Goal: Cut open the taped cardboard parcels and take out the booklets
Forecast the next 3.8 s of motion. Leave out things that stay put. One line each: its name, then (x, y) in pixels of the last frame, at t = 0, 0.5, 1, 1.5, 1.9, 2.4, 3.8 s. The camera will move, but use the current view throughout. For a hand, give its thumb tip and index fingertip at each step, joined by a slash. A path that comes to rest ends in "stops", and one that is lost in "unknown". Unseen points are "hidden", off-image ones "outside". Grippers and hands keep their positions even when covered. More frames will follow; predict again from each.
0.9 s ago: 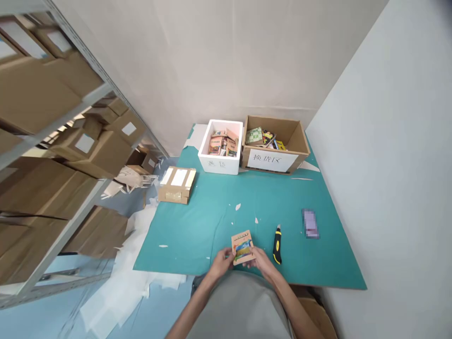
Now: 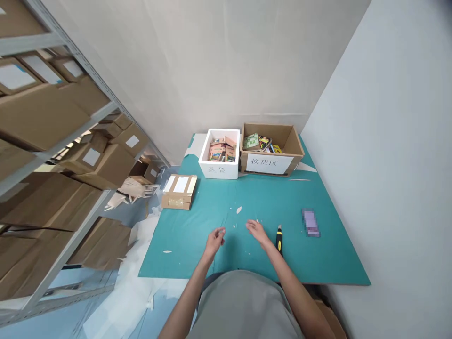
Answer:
black and yellow utility knife: (279, 241) (280, 240) (281, 223) stops
smartphone with lit screen: (310, 222) (310, 222) (310, 222) (311, 218) (309, 219) (258, 227) (244, 231)
left hand: (226, 228)/(226, 230) (233, 240)/(232, 236) (244, 242)/(241, 239) (246, 242)/(242, 238) (247, 241)/(244, 240) (243, 253)/(241, 251) (215, 260)/(216, 258)
right hand: (245, 224)/(245, 223) (276, 251)/(283, 248) (279, 235)/(283, 230) (303, 227)/(313, 223) (305, 229)/(321, 226) (259, 240)/(269, 227) (304, 228)/(304, 228)

